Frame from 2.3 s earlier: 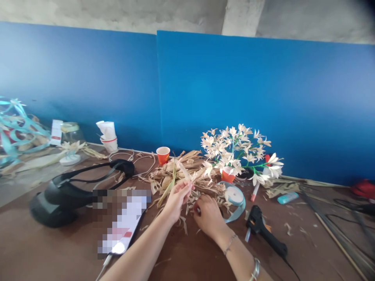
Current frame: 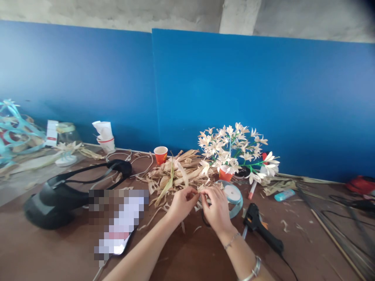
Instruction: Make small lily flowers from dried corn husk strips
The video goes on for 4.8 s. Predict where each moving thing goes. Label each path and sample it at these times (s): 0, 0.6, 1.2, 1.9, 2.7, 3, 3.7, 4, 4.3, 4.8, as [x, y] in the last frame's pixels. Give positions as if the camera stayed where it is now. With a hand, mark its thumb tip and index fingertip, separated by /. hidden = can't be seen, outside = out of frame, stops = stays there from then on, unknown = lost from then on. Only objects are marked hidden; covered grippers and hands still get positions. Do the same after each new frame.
left hand: [199, 195]/[198, 198] [198, 195]/[199, 198] [197, 195]/[198, 198] [197, 194]/[200, 196] [191, 188]/[191, 183] [195, 192]/[199, 187] [196, 194]/[198, 195] [194, 192]/[196, 193] [195, 194]/[198, 195] [196, 195]/[199, 194]
right hand: [205, 194]/[201, 195] [205, 193]/[202, 195] [204, 194]/[203, 191] [206, 190]/[206, 196] [207, 189]/[207, 196] [206, 191]/[207, 198] [205, 193]/[205, 197] [206, 194]/[205, 190] [203, 195]/[202, 198] [201, 195]/[201, 203]

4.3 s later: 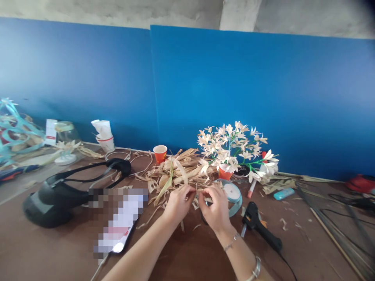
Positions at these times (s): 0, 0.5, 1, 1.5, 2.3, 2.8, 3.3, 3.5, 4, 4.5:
right hand: [202, 193]/[201, 197] [201, 194]/[201, 201] [200, 194]/[200, 201] [200, 196]/[199, 196] [202, 193]/[202, 200] [206, 190]/[203, 185] [204, 191]/[206, 195] [203, 192]/[203, 198] stops

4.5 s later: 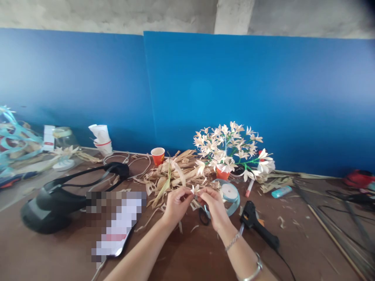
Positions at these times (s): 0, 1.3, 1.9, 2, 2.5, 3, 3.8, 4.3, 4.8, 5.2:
small corn husk lily flower: [195, 190] [194, 184] [194, 185] [195, 185] [195, 185] [195, 185] [195, 184] [194, 184] [189, 182] [187, 179]
black hot glue gun: [255, 222] [246, 207] [207, 207] [207, 207] [208, 207] [208, 207] [207, 207] [209, 209] [241, 219] [250, 218]
left hand: [193, 194]/[194, 198] [196, 192]/[195, 194] [196, 192]/[193, 195] [196, 193]/[194, 195] [197, 193]/[195, 195] [196, 193]/[194, 195] [197, 193]/[195, 195] [196, 192]/[194, 194] [191, 187]/[190, 190] [190, 186]/[187, 189]
right hand: [199, 193]/[199, 197] [245, 213]/[244, 208] [211, 209]/[208, 206] [211, 209]/[208, 206] [211, 208]/[209, 207] [210, 209]/[210, 208] [211, 208]/[209, 208] [212, 212]/[209, 209] [236, 227]/[233, 219] [262, 233]/[258, 217]

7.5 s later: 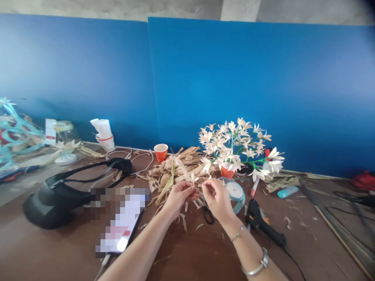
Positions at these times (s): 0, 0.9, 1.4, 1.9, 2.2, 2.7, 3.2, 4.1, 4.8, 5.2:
small corn husk lily flower: [194, 180] [198, 184] [198, 185] [199, 184] [198, 184] [198, 182] [199, 186] stops
small corn husk petal: [209, 179] [200, 186] hidden hidden hidden hidden hidden hidden hidden hidden
left hand: [198, 186]/[194, 188] [201, 189]/[198, 191] [199, 190]/[198, 191] [198, 189]/[198, 190] [198, 189]/[199, 190] [194, 189]/[197, 187] [198, 191]/[200, 192] [195, 192]/[199, 195] stops
right hand: [206, 186]/[204, 189] [204, 188]/[203, 193] [203, 190]/[202, 193] [205, 184]/[208, 193] [204, 184]/[207, 193] [199, 189]/[199, 196] [202, 191]/[203, 199] [201, 191]/[201, 194] [198, 190]/[199, 195] [201, 190]/[202, 193]

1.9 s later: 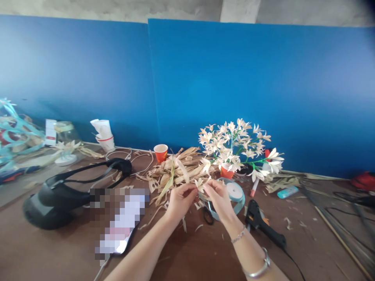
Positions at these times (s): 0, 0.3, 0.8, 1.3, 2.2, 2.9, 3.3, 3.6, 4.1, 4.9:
small corn husk lily flower: [199, 184] [198, 184] [198, 182] [199, 186] [198, 189] [198, 186] [198, 187] [198, 188] [197, 188] [203, 197]
left hand: [197, 190]/[198, 190] [198, 190]/[199, 190] [193, 190]/[197, 188] [198, 191]/[200, 193] [195, 192]/[199, 196] [195, 190]/[197, 195] [195, 191]/[197, 195] [195, 193]/[198, 197] [193, 193]/[196, 196] [200, 198]/[202, 202]
right hand: [205, 184]/[208, 193] [204, 184]/[207, 194] [199, 189]/[199, 196] [201, 191]/[203, 199] [201, 192]/[201, 194] [198, 191]/[199, 195] [201, 190]/[202, 194] [202, 191]/[203, 194] [202, 193]/[202, 195] [206, 185]/[205, 193]

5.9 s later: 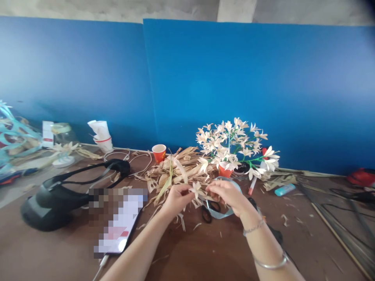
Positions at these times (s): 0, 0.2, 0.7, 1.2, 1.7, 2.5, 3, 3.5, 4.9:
small corn husk lily flower: [196, 190] [190, 182] [187, 178] [184, 178] [189, 181] [192, 182] [192, 183] [193, 182] [203, 181]
black-handled scissors: [205, 207] [205, 207] [204, 204] [208, 197] [202, 196] [204, 198] [204, 198] [201, 214] [197, 218]
left hand: [197, 198]/[198, 202] [193, 185]/[190, 190] [189, 182]/[191, 183] [185, 179]/[185, 183] [191, 185]/[191, 188] [193, 186]/[193, 190] [194, 187]/[193, 190] [195, 185]/[195, 189] [199, 184]/[200, 187]
right hand: [209, 188]/[209, 193] [209, 198]/[208, 201] [214, 209]/[209, 200] [215, 203]/[207, 194] [210, 202]/[201, 197] [209, 204]/[203, 200] [207, 206]/[202, 200] [206, 222]/[203, 215] [219, 209]/[212, 203]

